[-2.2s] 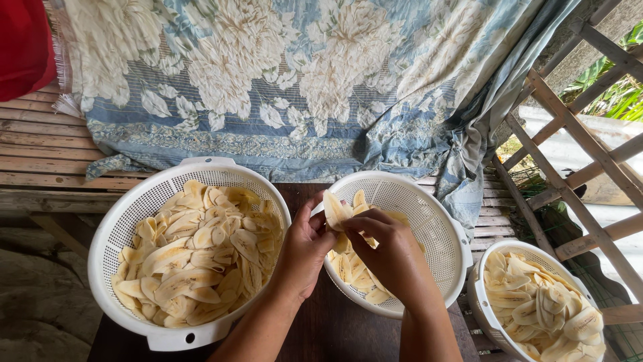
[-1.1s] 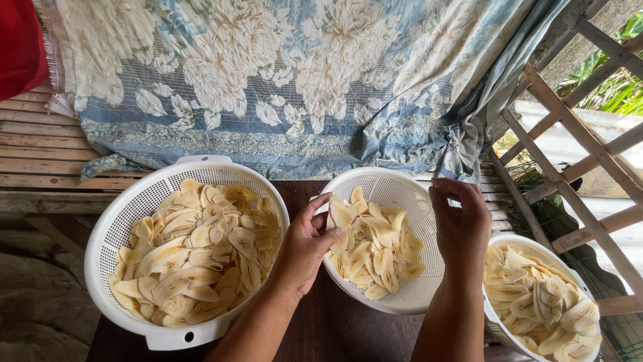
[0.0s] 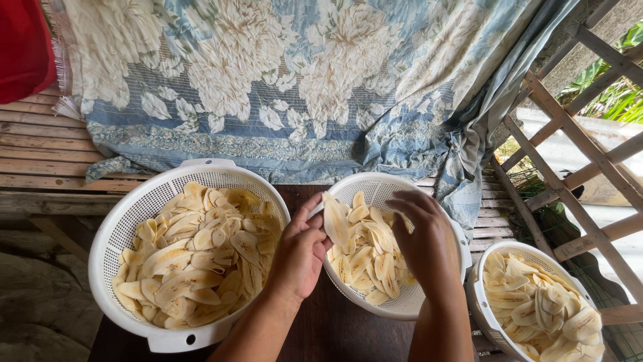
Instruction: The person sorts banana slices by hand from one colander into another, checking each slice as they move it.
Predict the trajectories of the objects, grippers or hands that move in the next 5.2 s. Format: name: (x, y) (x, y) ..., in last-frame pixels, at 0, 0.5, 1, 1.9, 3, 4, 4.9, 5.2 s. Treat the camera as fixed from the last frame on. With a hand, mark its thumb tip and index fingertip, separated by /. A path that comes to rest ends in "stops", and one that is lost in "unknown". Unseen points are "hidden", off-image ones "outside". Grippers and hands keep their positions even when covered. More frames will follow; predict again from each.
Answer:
small bunch of banana slices: (336, 219) (338, 211) (346, 220) (350, 226) (364, 222) hidden hidden hidden
left hand: (324, 233)/(323, 196) (333, 234)/(323, 190) (339, 233)/(328, 200) (344, 234)/(337, 204) (352, 240)/(343, 196) (350, 233)/(347, 207) (269, 210)/(265, 209) (268, 191)/(269, 189)
right hand: (393, 215)/(386, 202) (350, 234)/(343, 221) (403, 199)/(402, 181) (387, 208)/(381, 196) (377, 214)/(373, 208) (403, 203)/(412, 183) (413, 198)/(415, 184) (361, 217)/(356, 203)

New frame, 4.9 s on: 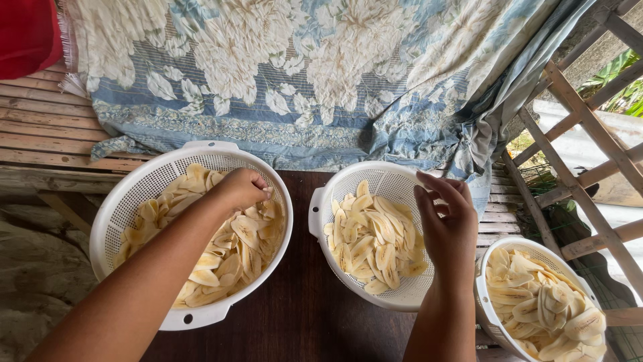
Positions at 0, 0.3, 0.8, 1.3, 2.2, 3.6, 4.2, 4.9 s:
small bunch of banana slices: hidden (272, 186) (322, 183) (357, 201) hidden hidden hidden hidden
banana slice: hidden hidden (310, 248) (297, 273) (315, 287) hidden hidden hidden
clump of banana slices: hidden hidden hidden hidden hidden hidden (265, 198) (307, 212)
left hand: (272, 196)/(268, 195) (270, 177)/(271, 175) (312, 172)/(315, 173) (347, 200)/(342, 165) (305, 286)/(309, 280) (246, 201)/(258, 192) (266, 202)/(262, 194) (308, 194)/(313, 179)
right hand: (417, 190)/(420, 175) (361, 206)/(357, 192) (344, 222)/(345, 192) (359, 211)/(358, 194) (357, 216)/(353, 201) (422, 198)/(420, 184) (388, 203)/(383, 190) (342, 215)/(330, 195)

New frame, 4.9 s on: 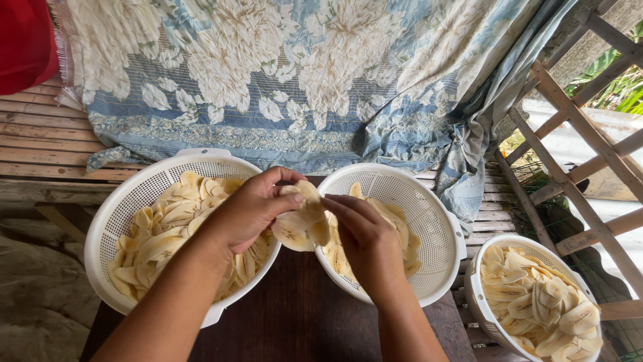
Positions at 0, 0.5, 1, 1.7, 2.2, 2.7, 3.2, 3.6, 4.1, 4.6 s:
clump of banana slices: (300, 215) (325, 206) (323, 188) (329, 191) (339, 194) (334, 196) (337, 195) (340, 193) (343, 195) (350, 196)
left hand: (302, 198)/(306, 183) (306, 191)/(308, 178) (323, 201)/(306, 171) (327, 220)/(309, 170) (338, 226)/(320, 173) (326, 204)/(321, 172) (321, 208)/(321, 171) (328, 211)/(325, 170) (324, 197)/(332, 179) (336, 205)/(350, 197)
right hand: (334, 218)/(323, 198) (402, 194)/(394, 180) (338, 223)/(329, 207) (341, 225)/(333, 211) (359, 209)/(352, 202) (367, 217)/(361, 194) (361, 222)/(358, 208) (361, 214)/(359, 206) (369, 209)/(363, 199) (348, 221)/(353, 204)

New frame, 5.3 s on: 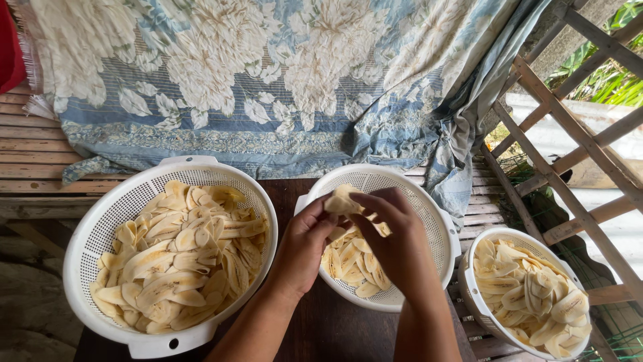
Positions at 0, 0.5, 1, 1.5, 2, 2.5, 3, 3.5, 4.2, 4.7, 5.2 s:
clump of banana slices: (343, 201) (344, 211) (345, 202) (346, 210) (323, 199) (331, 204) (315, 198) (341, 200) (342, 209) (345, 212) (339, 211)
left hand: (334, 216)/(348, 199) (338, 221)/(352, 206) (334, 224)/(346, 198) (346, 217)/(349, 200) (322, 204)/(319, 190) (323, 204)/(322, 192) (301, 197)/(305, 184) (332, 222)/(342, 192) (335, 216)/(341, 199) (339, 218)/(341, 201) (331, 211)/(335, 200)
right hand: (355, 219)/(351, 198) (351, 223)/(353, 212) (358, 219)/(359, 205) (358, 212)/(354, 199) (370, 210)/(375, 195) (364, 208)/(360, 196) (428, 188)/(427, 175) (338, 213)/(343, 192) (358, 209)/(356, 199) (342, 224)/(345, 191) (369, 207)/(370, 187)

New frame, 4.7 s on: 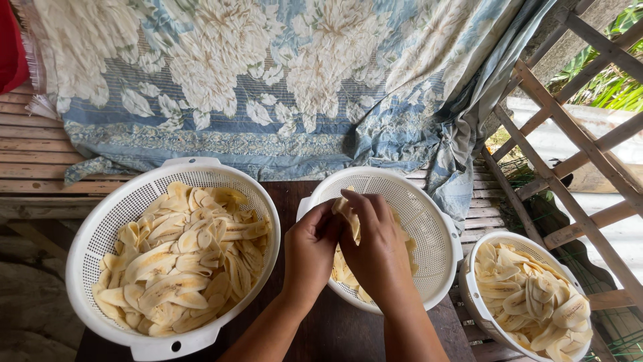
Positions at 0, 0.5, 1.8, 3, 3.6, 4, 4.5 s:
stack of long banana slices: hidden hidden hidden hidden hidden (253, 214) (224, 182)
left hand: (340, 220)/(342, 203) (333, 213)/(336, 201) (351, 224)/(353, 199) (302, 201)/(318, 183) (239, 238)/(248, 231) (238, 225)/(249, 220) (231, 185)/(247, 180)
right hand: (343, 226)/(346, 193) (370, 209)/(372, 189) (353, 219)/(359, 198) (336, 240)/(336, 227) (430, 197)/(429, 189) (415, 201)/(416, 186) (321, 235)/(317, 217)

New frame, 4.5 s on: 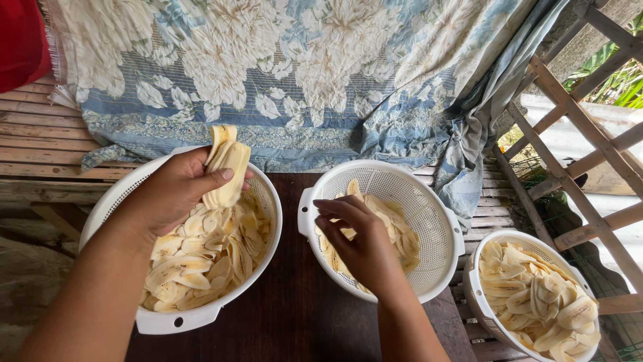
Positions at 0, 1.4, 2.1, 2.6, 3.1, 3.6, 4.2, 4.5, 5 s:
stack of long banana slices: (227, 169) (349, 230) (323, 197) (327, 190) (327, 192) (329, 203) (347, 220) (337, 212) (341, 218)
left hand: (233, 172)/(249, 168) (348, 243)/(351, 231) (318, 197)/(321, 192) (329, 204)/(335, 201) (331, 207)/(333, 199) (331, 209)/(331, 197) (345, 223)/(349, 210) (334, 208)/(337, 200) (337, 211)/(345, 208)
right hand: (318, 224)/(316, 207) (390, 215)/(399, 194) (347, 224)/(343, 207) (334, 220)/(340, 194) (339, 220)/(346, 190) (353, 211)/(348, 186) (416, 190)/(416, 173) (361, 219)/(355, 197) (359, 216)/(356, 197)

